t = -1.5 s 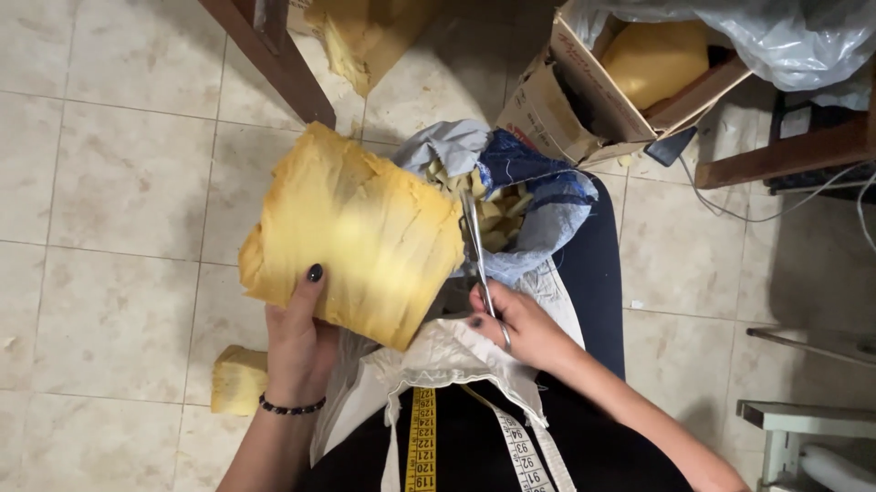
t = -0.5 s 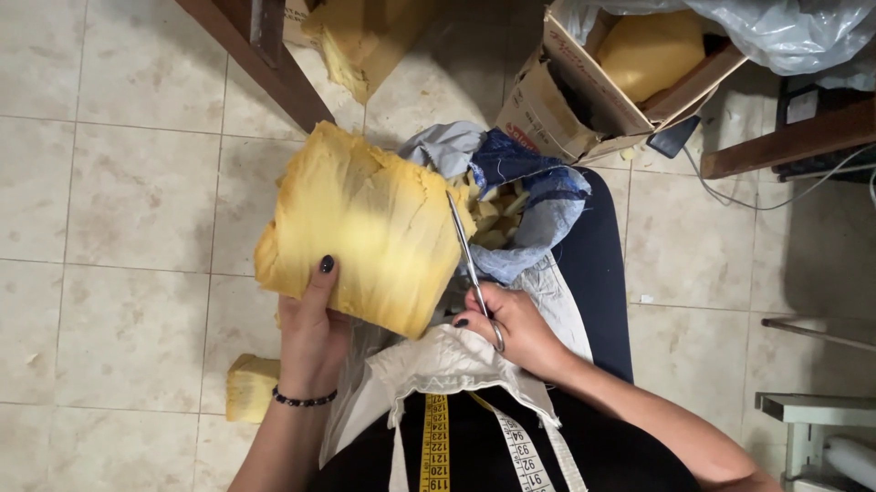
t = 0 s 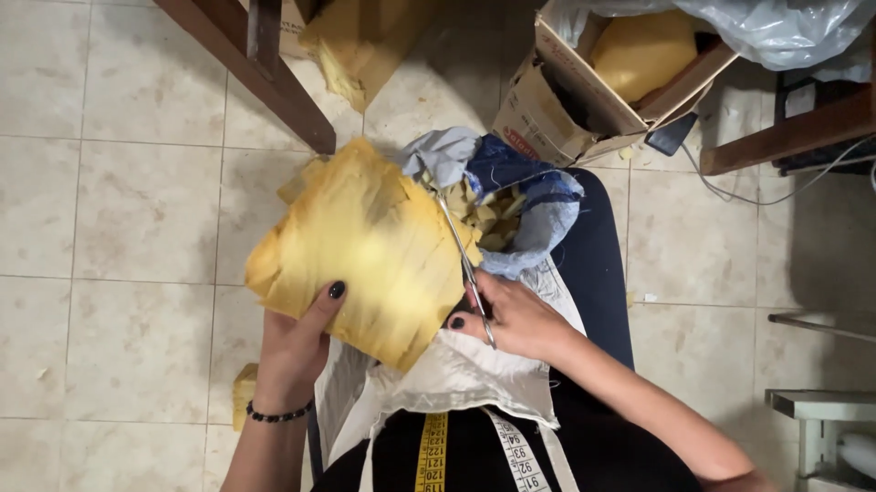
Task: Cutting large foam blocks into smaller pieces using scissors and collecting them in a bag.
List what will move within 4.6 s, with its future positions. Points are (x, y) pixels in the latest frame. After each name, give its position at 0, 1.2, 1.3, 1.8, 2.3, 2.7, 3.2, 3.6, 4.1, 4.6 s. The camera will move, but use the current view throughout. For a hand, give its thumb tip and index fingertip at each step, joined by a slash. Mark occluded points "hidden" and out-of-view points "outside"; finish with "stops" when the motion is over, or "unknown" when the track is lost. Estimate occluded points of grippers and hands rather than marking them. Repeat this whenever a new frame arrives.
large yellow foam block: (364, 254) (284, 236) (291, 240) (362, 271) (398, 283) (389, 279) (399, 282) (392, 276) (399, 282) (403, 272)
metal scissors: (468, 271) (526, 274) (531, 262) (514, 277) (488, 264) (511, 272) (483, 262) (502, 260) (492, 288) (484, 266)
left hand: (338, 277)/(311, 236) (266, 282)/(222, 220) (280, 283)/(235, 221) (321, 263)/(310, 217) (365, 255)/(351, 211) (339, 240)/(325, 209) (362, 248)/(352, 216) (340, 239)/(334, 212) (344, 243)/(349, 225) (356, 230)/(361, 212)
right hand: (452, 322)/(472, 306) (551, 252)/(524, 307) (555, 255)/(520, 299) (498, 349)/(523, 308) (477, 314)/(509, 298) (500, 331)/(524, 307) (474, 317)/(506, 300) (497, 323)/(516, 310) (483, 349)/(498, 303) (473, 315)/(498, 307)

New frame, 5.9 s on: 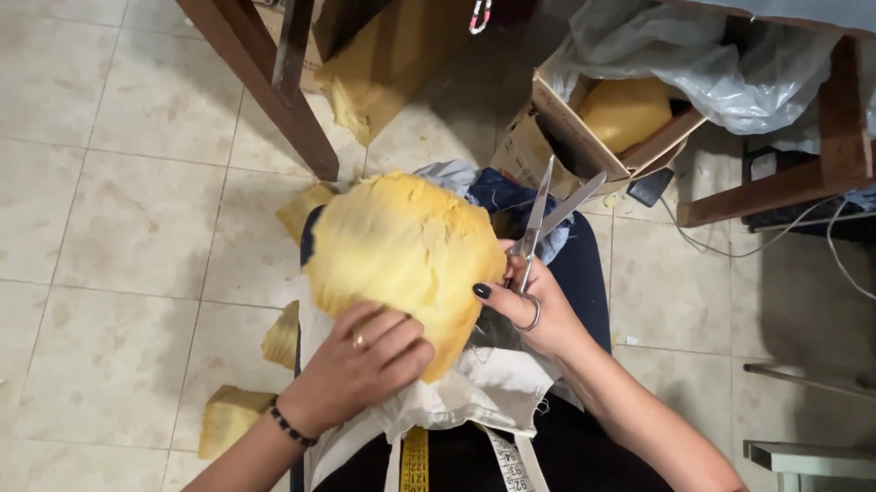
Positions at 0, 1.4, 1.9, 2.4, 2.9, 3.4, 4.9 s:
large yellow foam block: (402, 262) (727, 291) (719, 266) (708, 230) (432, 200) (361, 254) (368, 249)
metal scissors: (530, 243) hidden hidden hidden (563, 259) (476, 285) (472, 278)
blue fabric bag of foam pieces: (495, 205) (495, 205) (495, 205) (471, 220) (493, 205) stops
left hand: (412, 341)/(415, 346) (322, 240)/(325, 241) (464, 216)/(462, 224) (449, 220)/(455, 220) (357, 206)/(362, 150) (336, 231)/(317, 205) (385, 201)/(385, 174)
right hand: (478, 286)/(477, 259) (865, 280)/(873, 292) unknown

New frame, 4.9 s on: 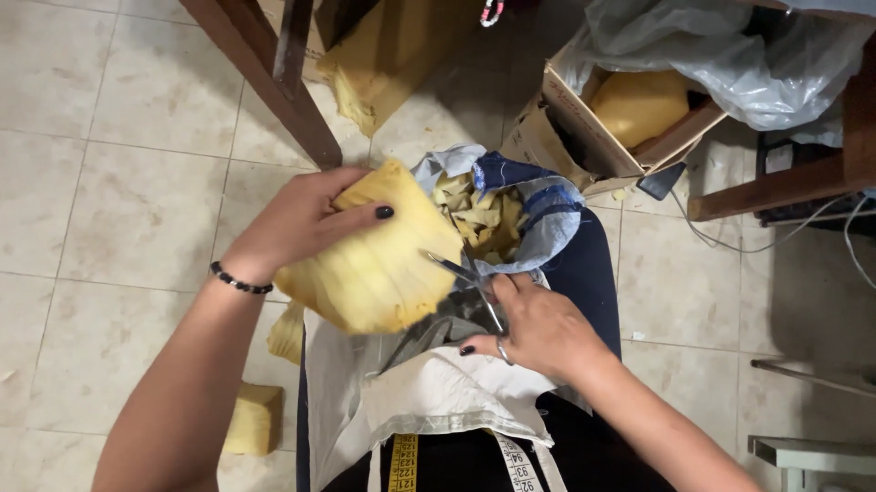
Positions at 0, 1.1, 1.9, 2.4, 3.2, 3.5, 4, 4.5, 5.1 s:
large yellow foam block: (372, 260) (383, 264) (392, 276) (387, 268) (406, 267) (411, 271) (402, 261) (412, 277) (411, 263)
metal scissors: (479, 284) (486, 286) (485, 262) (479, 280) (483, 265) (484, 263) (500, 263) stops
left hand: (390, 210)/(389, 180) (404, 192)/(391, 189) (427, 220)/(404, 215) (426, 231)/(413, 228) (454, 224)/(453, 215) (456, 235)/(453, 229) (427, 236)/(433, 189) (444, 232)/(446, 222) (448, 220)/(449, 207)
right hand: (465, 347)/(495, 303) (470, 340)/(500, 320) (463, 299)/(491, 305) (465, 332)/(485, 304) (469, 308)/(491, 306) (466, 306)/(491, 298) (486, 304)/(505, 300) (475, 316)/(518, 298) (487, 322)/(525, 297)

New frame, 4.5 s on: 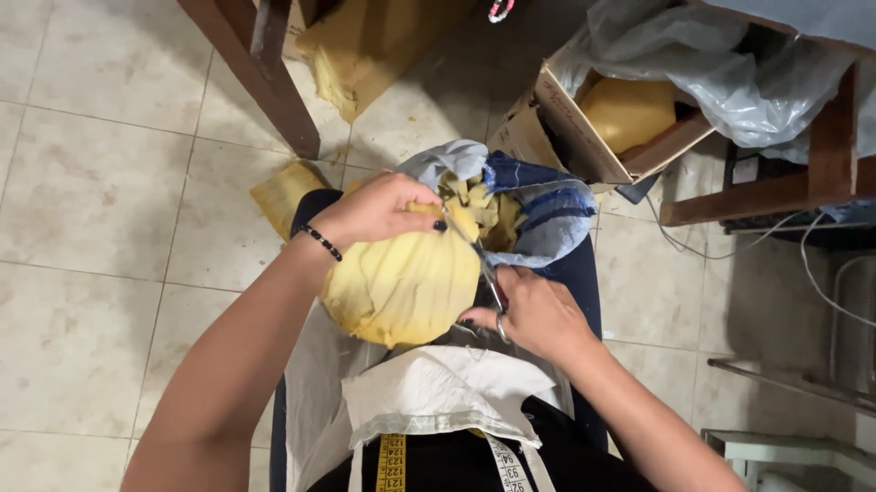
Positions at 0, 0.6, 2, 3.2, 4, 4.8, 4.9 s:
large yellow foam block: (401, 277) (403, 261) (405, 249) (385, 243) (331, 370) stops
metal scissors: (486, 271) (492, 270) (505, 274) (535, 282) (508, 313) (496, 216) (501, 184)
blue fabric bag of foam pieces: (500, 208) (500, 208) (500, 208) (500, 208) (477, 253) (476, 272) (474, 272)
left hand: (437, 233)/(440, 222) (442, 220)/(442, 206) (411, 204)/(415, 190) (376, 204)/(388, 179) (432, 244)/(430, 228) (427, 267)/(445, 190) (428, 269)/(453, 188)
right hand: (467, 320)/(509, 303) (478, 327)/(515, 301) (494, 324)/(507, 306) (516, 354)/(524, 314) (515, 345)/(525, 338) (497, 260)/(519, 212) (505, 216)/(524, 185)

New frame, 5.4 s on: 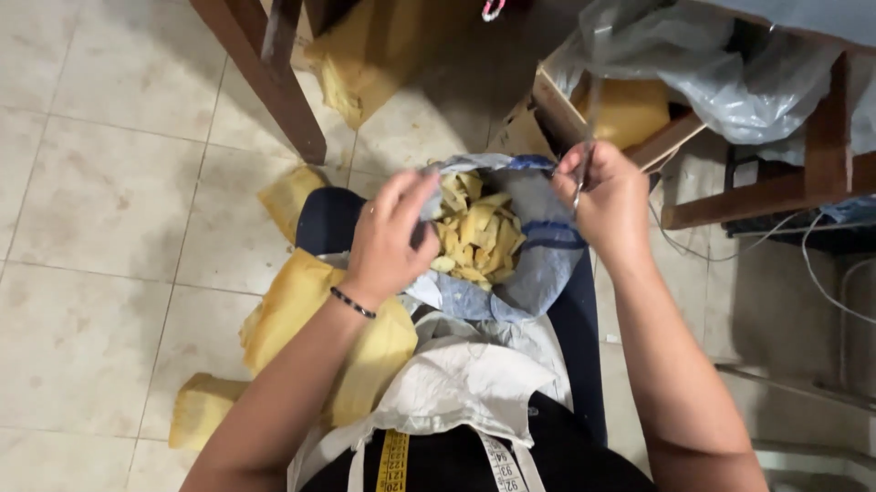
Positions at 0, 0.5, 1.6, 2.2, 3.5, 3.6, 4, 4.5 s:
large yellow foam block: (331, 339) (331, 339) (331, 339) (331, 339) (319, 361) (319, 344) (343, 231) (425, 269)
metal scissors: (589, 137) (579, 149) (576, 152) (582, 154) (586, 312) (596, 314) (560, 274) (537, 249)
blue fabric bag of foam pieces: (495, 239) (476, 244) (472, 245) (477, 243) (490, 222) stops
left hand: (426, 219)/(440, 175) (469, 257)/(468, 254) (466, 261)/(465, 251) (452, 230)/(459, 230) (338, 353)/(340, 294) (317, 351)/(312, 294) (262, 256)/(279, 186) (347, 300)/(257, 218)
right hand: (552, 180)/(563, 166) (535, 194)/(543, 185) (536, 203)/(542, 194) (549, 200)/(560, 189) (547, 387)/(542, 326) (562, 393)/(549, 333) (507, 355)/(502, 251) (473, 308)/(478, 269)

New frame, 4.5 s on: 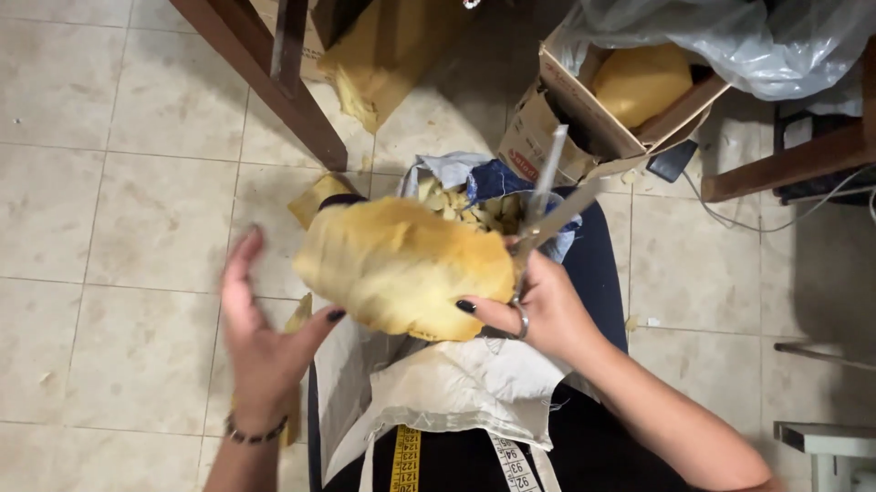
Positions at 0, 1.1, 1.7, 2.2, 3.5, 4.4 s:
large yellow foam block: (407, 269) (412, 285) (417, 285) (413, 292) (425, 299) (438, 297)
metal scissors: (528, 239) (489, 284) (509, 285) (517, 296) (494, 281) (526, 289)
left hand: (343, 305)/(252, 235) (435, 244)/(432, 217) (441, 244)/(436, 216) (444, 255)/(449, 233) (450, 263)/(449, 244) (449, 264)/(466, 252)
right hand: (467, 304)/(471, 265) (475, 339)/(502, 322) (497, 330)/(521, 328) (504, 361)/(539, 315) (481, 340)/(521, 323) (529, 364)/(556, 296)

